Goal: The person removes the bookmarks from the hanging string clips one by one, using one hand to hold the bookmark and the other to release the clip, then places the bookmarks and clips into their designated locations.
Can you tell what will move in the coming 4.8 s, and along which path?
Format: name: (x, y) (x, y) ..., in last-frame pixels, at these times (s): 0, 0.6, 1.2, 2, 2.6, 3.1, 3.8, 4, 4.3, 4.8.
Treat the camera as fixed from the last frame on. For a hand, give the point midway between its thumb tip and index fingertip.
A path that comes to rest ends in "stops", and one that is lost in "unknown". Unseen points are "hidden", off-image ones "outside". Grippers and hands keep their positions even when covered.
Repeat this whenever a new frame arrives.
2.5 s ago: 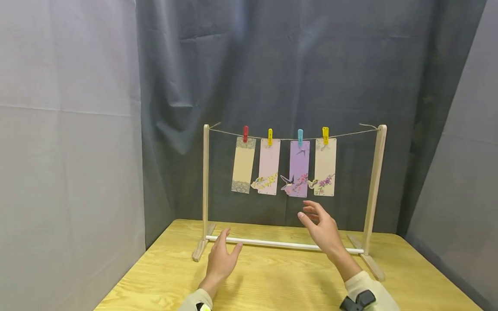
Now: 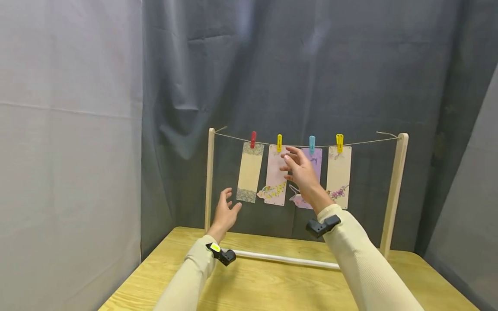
right hand: (293, 152) (289, 151) (285, 151) (286, 151) (280, 146) (275, 142) (268, 136) (266, 136) (265, 135) (261, 134)

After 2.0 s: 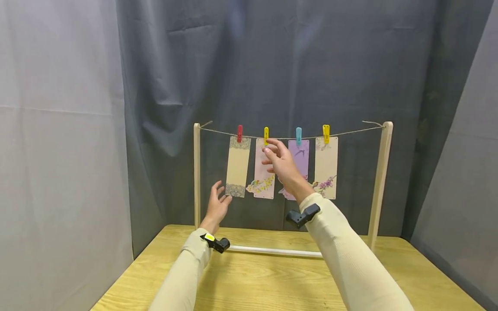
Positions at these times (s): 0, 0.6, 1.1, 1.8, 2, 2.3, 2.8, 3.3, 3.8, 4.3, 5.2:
right hand: (273, 145) (267, 140) (261, 136) (255, 130) (253, 130) (251, 129) (248, 128) (246, 128) (247, 130) (249, 131) (256, 129)

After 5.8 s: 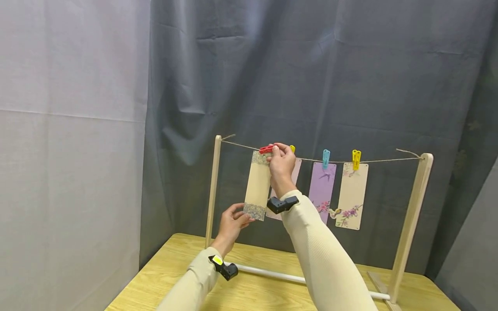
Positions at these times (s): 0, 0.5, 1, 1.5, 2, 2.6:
red clothespin: (267, 149) (267, 148) (269, 147) (272, 151) (274, 153) (277, 156)
right hand: (281, 146) (281, 145) (282, 144) (287, 145) (290, 149) (291, 150)

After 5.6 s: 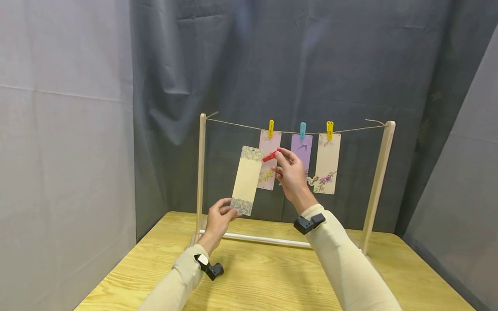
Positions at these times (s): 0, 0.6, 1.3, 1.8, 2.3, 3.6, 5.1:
cream bookmark with gray patterned ends: (247, 181) (238, 186) (234, 193) (230, 199) (225, 204) (224, 220) (217, 236)
red clothespin: (269, 157) (272, 165) (276, 171) (277, 176) (279, 182) (286, 197) (318, 232)
left hand: (243, 203) (234, 208) (230, 215) (226, 221) (222, 226) (220, 242) (214, 256)
right hand: (284, 151) (284, 158) (289, 164) (291, 169) (292, 175) (299, 190) (329, 224)

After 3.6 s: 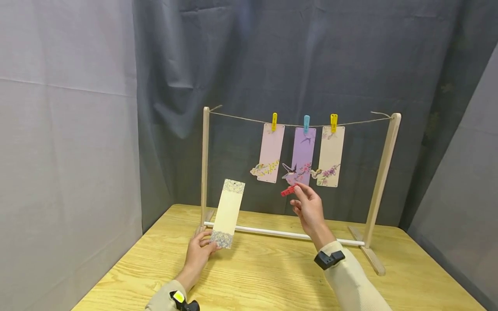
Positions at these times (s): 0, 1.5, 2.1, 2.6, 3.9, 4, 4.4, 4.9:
cream bookmark with gray patterned ends: (228, 213) (221, 228) (219, 235) (217, 243) (215, 254) stops
red clothespin: (289, 191) (321, 226) (331, 238) (333, 245) (339, 246) stops
left hand: (224, 234) (218, 248) (214, 253) (213, 256) (212, 263) stops
right hand: (302, 184) (332, 217) (343, 228) (342, 235) (340, 241) (340, 243) stops

